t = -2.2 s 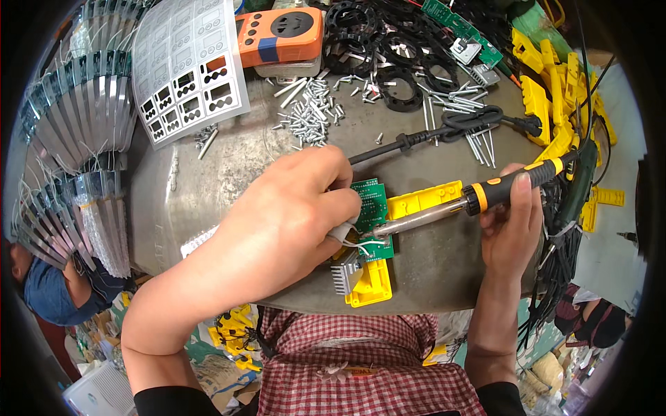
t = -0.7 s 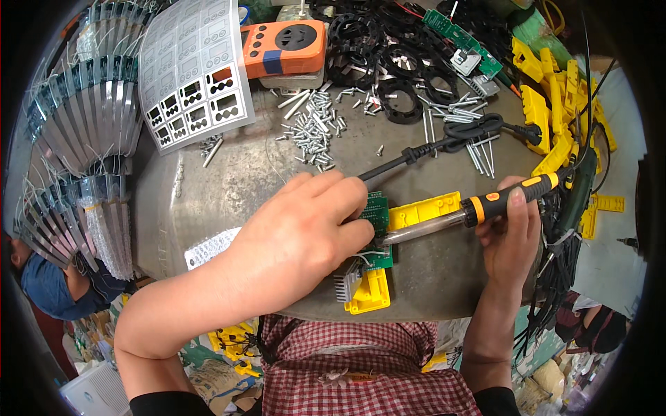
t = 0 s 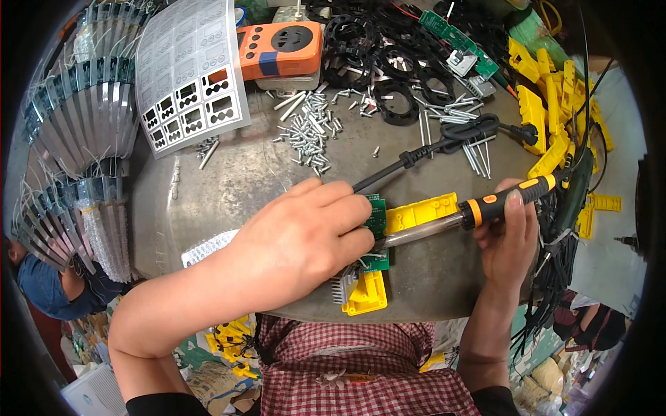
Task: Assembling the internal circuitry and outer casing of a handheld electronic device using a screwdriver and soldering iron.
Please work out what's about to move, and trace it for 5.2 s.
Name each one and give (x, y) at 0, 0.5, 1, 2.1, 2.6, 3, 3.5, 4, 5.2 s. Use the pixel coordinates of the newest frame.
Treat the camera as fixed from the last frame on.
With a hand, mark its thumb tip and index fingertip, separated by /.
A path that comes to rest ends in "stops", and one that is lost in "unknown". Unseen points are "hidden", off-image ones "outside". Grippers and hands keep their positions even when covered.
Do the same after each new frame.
left hand: (343, 258)/(355, 240) (341, 259)/(355, 240) (340, 258)/(352, 242) (331, 257)/(349, 239) (321, 254)/(353, 234) (314, 246)/(351, 220) (294, 240)/(342, 217) (333, 240)/(349, 228) (340, 246)/(368, 231)
right hand: (518, 189)/(497, 190) (523, 190)/(501, 190) (525, 186)/(504, 185) (513, 180)/(494, 189) (513, 182)/(495, 186) (512, 183)/(494, 186) (510, 180)/(494, 187) (508, 179)/(492, 187) (514, 185)/(497, 188)

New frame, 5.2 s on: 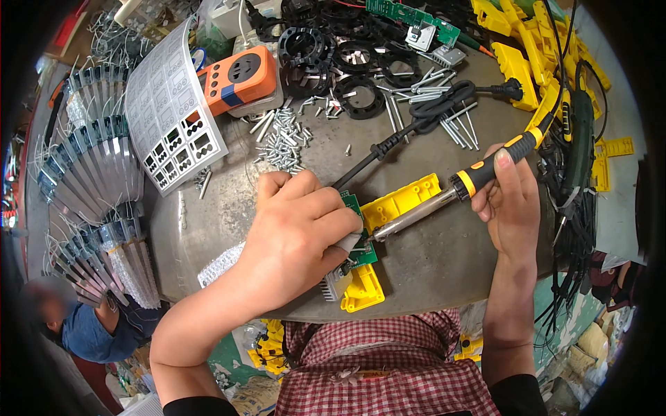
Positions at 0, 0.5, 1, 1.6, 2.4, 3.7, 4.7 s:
black and yellow soldering iron: (467, 183) (473, 182) (467, 183) (475, 181) (473, 179) (480, 178) (468, 180)
left hand: (331, 248)/(351, 229) (332, 250)/(350, 229) (332, 249)/(351, 231) (333, 250)/(350, 231) (333, 247)/(350, 229) (276, 253)/(280, 239) (307, 244)/(311, 230)

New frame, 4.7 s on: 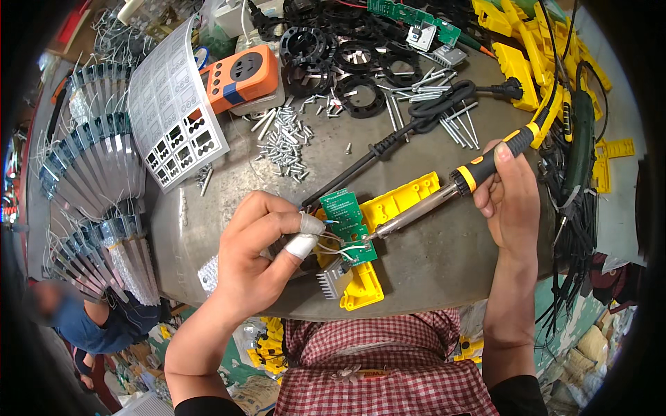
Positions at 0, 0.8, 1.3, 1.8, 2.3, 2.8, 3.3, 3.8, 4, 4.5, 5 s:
black and yellow soldering iron: (467, 179) (467, 178) (466, 178) (467, 180) (468, 181) (485, 171) outside outside stops
green circuit board with heat sink: (350, 227) (350, 228) (358, 230) (361, 235) (360, 236) (362, 231) (365, 224) (369, 224) (366, 229) (360, 231) (358, 233)
green circuit board with display and red wires: (400, 14) (400, 14) (400, 14) (400, 14) (400, 14) (400, 14) (400, 14) (396, 11) (414, 25) (410, 74) (410, 74)
left hand: (306, 241)/(310, 228) (309, 232)/(332, 213) (329, 242)/(349, 227) (337, 252)/(358, 234) (333, 252)/(356, 234) (335, 252)/(358, 233) (347, 257)/(363, 236) (350, 259)/(366, 238) (345, 259)/(363, 239) (343, 260)/(360, 239) (342, 261)/(357, 239)

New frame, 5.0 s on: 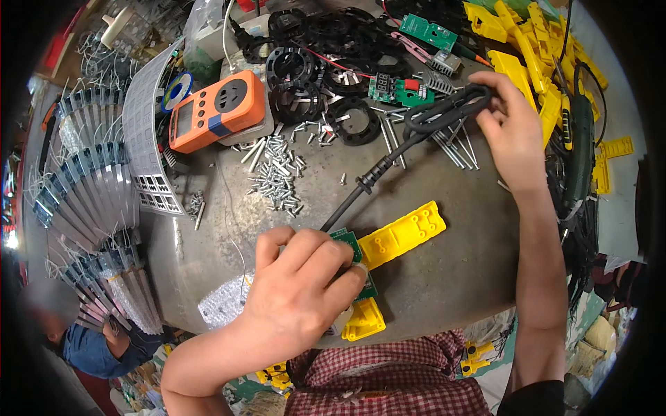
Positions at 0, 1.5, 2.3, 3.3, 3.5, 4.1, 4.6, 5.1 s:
green circuit board with heat sink: (356, 264) (332, 268) (320, 306) (315, 304) (317, 305) (306, 319) (303, 317) (331, 295)
yellow handle casing with heating plate: (369, 252) (361, 255) (354, 275) (328, 278) (331, 277) (329, 283) (336, 288) (340, 272)
black bundled power cord: (419, 130) (473, 176) stops
left hand: (341, 294)/(356, 273) (306, 265)/(302, 245) (320, 271)/(317, 257) (321, 311)/(329, 292) (325, 310)/(332, 288) (324, 305)/(331, 287) (324, 306)/(318, 240) (317, 311)/(309, 243)
right hand: (479, 114)/(473, 82) (363, 327)/(339, 302) (362, 365)/(341, 328) (395, 362)/(389, 315) (390, 362)/(383, 320) (386, 340)/(362, 317) (315, 414)/(323, 398) (383, 294)/(360, 273)

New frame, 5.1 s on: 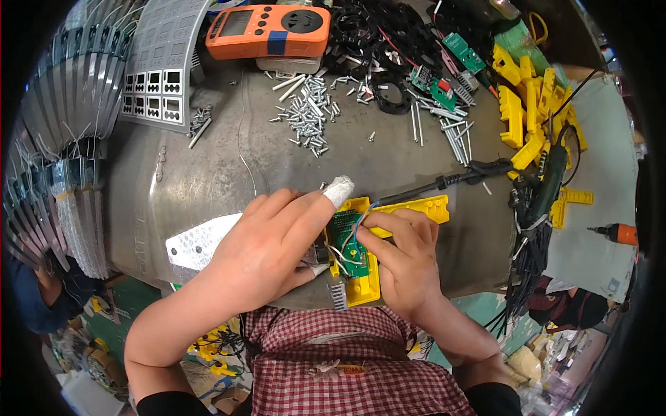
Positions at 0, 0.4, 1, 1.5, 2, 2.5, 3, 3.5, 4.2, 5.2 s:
dark green electric screwdriver: (547, 189) (547, 189) (555, 183) (569, 244) (559, 281) hidden (550, 295) (545, 316) (545, 329) (482, 320)
small silver screw: hidden hidden hidden hidden hidden (358, 278) (363, 278) (361, 278) (359, 278) (340, 266)
left hand: (307, 267)/(337, 186) (285, 205)/(291, 177) (239, 100)/(242, 93) (228, 99)/(235, 83) (339, 286)/(353, 267) (350, 284)/(354, 231) (349, 280)/(353, 229) (348, 281)/(355, 232) (350, 285)/(353, 230) (303, 266)/(335, 232)
right hand: (377, 257)/(362, 232) (373, 253)/(362, 233) (546, 198)/(563, 187) (573, 254)/(576, 206) (557, 316)/(581, 202) unknown

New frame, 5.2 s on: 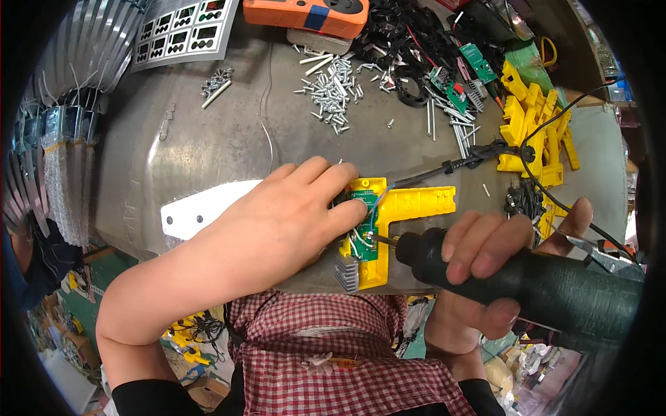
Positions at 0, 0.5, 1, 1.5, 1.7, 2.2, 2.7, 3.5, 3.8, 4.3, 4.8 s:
green circuit board with heat sink: (364, 225) (364, 226) (362, 228) (362, 229) (364, 231) (364, 230) (356, 226) (363, 224) (364, 229) (350, 236) (337, 240)
yellow handle casing with heating plate: (387, 206) (386, 206) (382, 208) (385, 206) (388, 206) (388, 205) (377, 202) (386, 200) (388, 204) (377, 213) (355, 219)
dark green electric screwdriver: (520, 281) (508, 278) (520, 237) (516, 264) (514, 275) (513, 288) (520, 281) (526, 269) (517, 289) (552, 230) (553, 221)
small silver screw: (370, 236) (357, 231) (381, 236) (379, 238) (373, 239) (376, 237) hidden hidden hidden hidden hidden
left hand: (310, 245)/(350, 210) (334, 231)/(342, 214) (323, 241)/(353, 204) (328, 236)/(375, 198) (327, 239)/(378, 200) (327, 239)/(376, 198) (323, 238)/(366, 197) (332, 237)/(368, 200) (328, 246)/(366, 207) (321, 252)/(360, 214) (335, 229)/(365, 183)
right hand: (511, 341)/(574, 180) (473, 343)/(545, 181) (511, 261)/(529, 155) (538, 351)/(562, 146) (516, 369)/(567, 167) (507, 374)/(582, 176) (576, 334)/(576, 139) (546, 351)/(534, 162) (519, 371)/(549, 200) (593, 228)/(569, 181) (512, 164)/(508, 152)

